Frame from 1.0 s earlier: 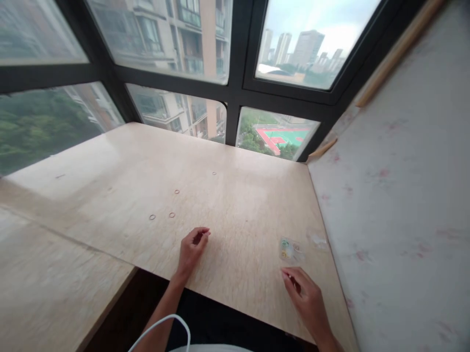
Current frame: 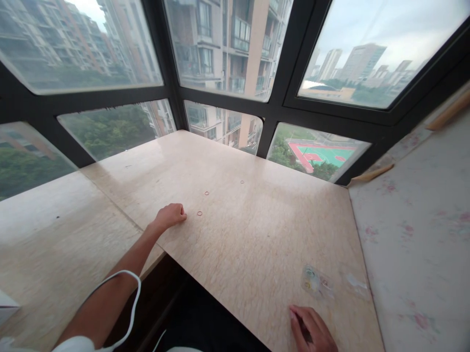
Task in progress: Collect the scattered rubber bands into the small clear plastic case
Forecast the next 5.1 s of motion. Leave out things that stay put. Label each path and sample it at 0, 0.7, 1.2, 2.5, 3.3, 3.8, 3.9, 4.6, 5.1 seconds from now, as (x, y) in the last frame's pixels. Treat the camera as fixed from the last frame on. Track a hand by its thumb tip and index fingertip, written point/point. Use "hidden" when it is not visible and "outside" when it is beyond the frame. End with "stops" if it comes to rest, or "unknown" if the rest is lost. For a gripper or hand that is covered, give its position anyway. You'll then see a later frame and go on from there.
dark rubber band: (209, 220) (260, 237) hidden hidden hidden hidden hidden hidden hidden
left hand: (183, 217)/(181, 217) (260, 238)/(255, 237) (325, 281)/(328, 285) (229, 235)/(232, 235) (228, 233)/(231, 234) (228, 232)/(231, 233) (228, 233)/(231, 233) (229, 232)/(231, 232) (233, 236)/(232, 236)
right hand: (292, 317)/(288, 310) (296, 311)/(289, 310) (299, 312)/(292, 308) (232, 221)/(228, 216) (238, 188)/(240, 183) (245, 197)/(245, 193) (246, 199)/(247, 195) (273, 210)/(275, 214) (337, 281)/(342, 286)

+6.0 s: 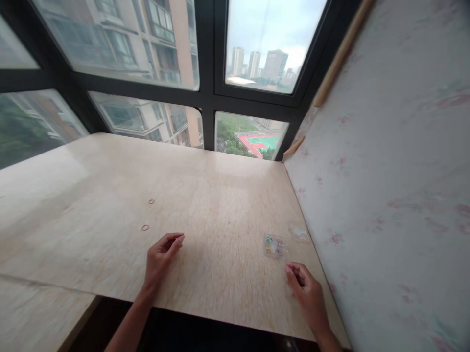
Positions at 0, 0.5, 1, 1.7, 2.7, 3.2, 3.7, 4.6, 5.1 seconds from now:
left hand: (181, 238)/(181, 237) (136, 236)/(139, 232) (142, 230)/(141, 236) (151, 227)/(151, 231) (277, 245)/(282, 250) (243, 235)/(246, 233) (197, 232)/(202, 232) (192, 232)/(194, 234) (192, 230)/(196, 230)

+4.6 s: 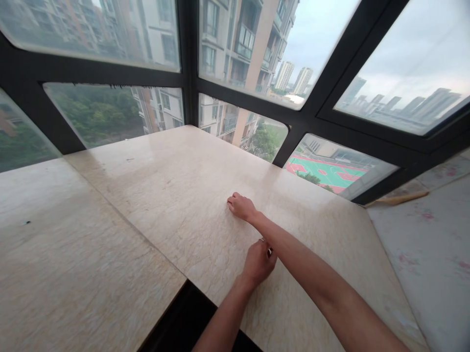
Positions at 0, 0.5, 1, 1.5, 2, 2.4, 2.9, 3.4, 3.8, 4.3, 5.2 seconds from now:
red rubber band: hidden hidden (250, 212) (299, 236) (373, 296) (413, 335) hidden hidden hidden hidden hidden
clear plastic lid with white label: (405, 317) (405, 317) (405, 317) (405, 317) (405, 317) (405, 317) (405, 317) (401, 310) (399, 307) (434, 318) outside
left hand: (273, 252)/(276, 256) (273, 250)/(278, 252) (272, 247)/(277, 246) (275, 245)/(278, 245) (279, 248)/(276, 246) (282, 251)/(277, 247) (282, 251)/(277, 248) (281, 250)/(277, 247) (281, 250)/(276, 246) (281, 249)/(277, 247) (418, 344)/(411, 297)
right hand: (229, 203)/(229, 205) (233, 208)/(236, 207) (250, 212)/(253, 213) (307, 240)/(306, 236) (387, 301)/(379, 299) (421, 338)/(408, 332) (418, 345)/(405, 332) (401, 325)/(407, 292) (392, 318)/(404, 290) (444, 323)/(442, 298) outside/(419, 330)

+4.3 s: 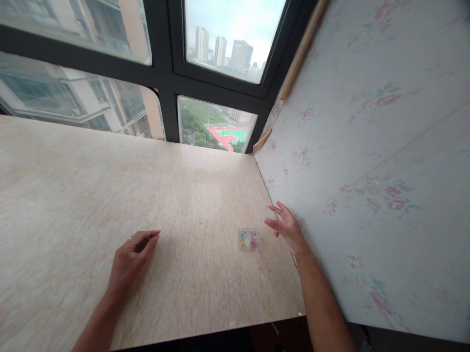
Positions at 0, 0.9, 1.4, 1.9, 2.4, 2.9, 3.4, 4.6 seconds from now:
clear plastic lid with white label: (271, 217) (259, 250) (261, 246) (257, 238) (254, 238) (254, 238) stops
left hand: (158, 237)/(159, 235) (230, 256)/(228, 222) (253, 268)/(246, 226) (256, 251)/(247, 223) (252, 248)/(247, 225) (250, 251)/(247, 226) (248, 252)/(246, 226) (247, 251)/(241, 227)
right hand: (271, 218)/(275, 201) (278, 226)/(243, 239) (282, 231)/(254, 231) (264, 250)/(266, 222) (261, 245)/(262, 223) (260, 246)/(264, 222) (260, 245)/(260, 224) (257, 248)/(262, 229)

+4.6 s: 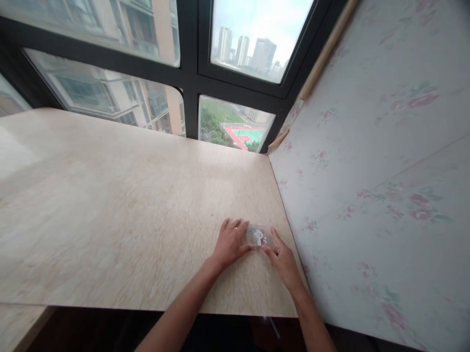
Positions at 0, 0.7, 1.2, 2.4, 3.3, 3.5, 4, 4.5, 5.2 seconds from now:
small clear plastic case: (258, 239) (262, 241) (273, 238) (283, 240) stops
clear plastic lid with white label: (258, 237) (262, 237) (273, 235) (282, 237) stops
left hand: (254, 246)/(250, 223) (257, 254)/(255, 234) (270, 252)/(267, 233) (277, 253)/(275, 234) (156, 233)/(162, 229) (161, 235)/(167, 230) stops
right hand: (264, 245)/(271, 227) (267, 249)/(273, 235) (279, 247)/(284, 235) (286, 250)/(295, 237) (210, 235)/(209, 236) (213, 235)/(211, 237) (215, 233)/(212, 241) (214, 234)/(212, 242) (213, 237)/(211, 246)

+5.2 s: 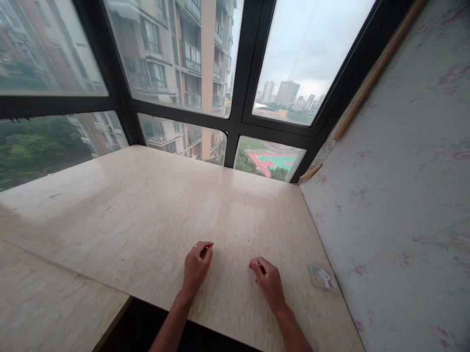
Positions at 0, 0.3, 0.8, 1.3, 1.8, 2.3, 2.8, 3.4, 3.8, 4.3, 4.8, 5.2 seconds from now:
small clear plastic case: (322, 279) (322, 279) (322, 279) (322, 279) (322, 279) (322, 279) (322, 279) (322, 279) (321, 275) (306, 266) (235, 253) (215, 248)
clear plastic lid with white label: (323, 277) (323, 277) (323, 277) (323, 277) (323, 277) (323, 277) (323, 277) (323, 277) (322, 272) (308, 264) (236, 251) (215, 245)
left hand: (209, 249)/(213, 246) (210, 248)/(213, 246) (211, 250)/(214, 248) (211, 250)/(214, 248) (211, 250)/(214, 248) (211, 250)/(214, 249) (212, 250)/(214, 248) (213, 251)/(215, 249) (214, 251)/(215, 248) (214, 251)/(215, 248) (218, 257)/(216, 242) (214, 254)/(210, 237)
right hand: (254, 260)/(250, 269) (253, 260)/(250, 269) (253, 262)/(250, 268) (253, 262)/(250, 268) (252, 262)/(249, 268) (252, 263)/(249, 268) (253, 263)/(249, 269) (290, 278)/(285, 267) (329, 283)/(317, 252) (309, 278)/(304, 247) (240, 267)/(239, 233) (218, 255)/(213, 233)

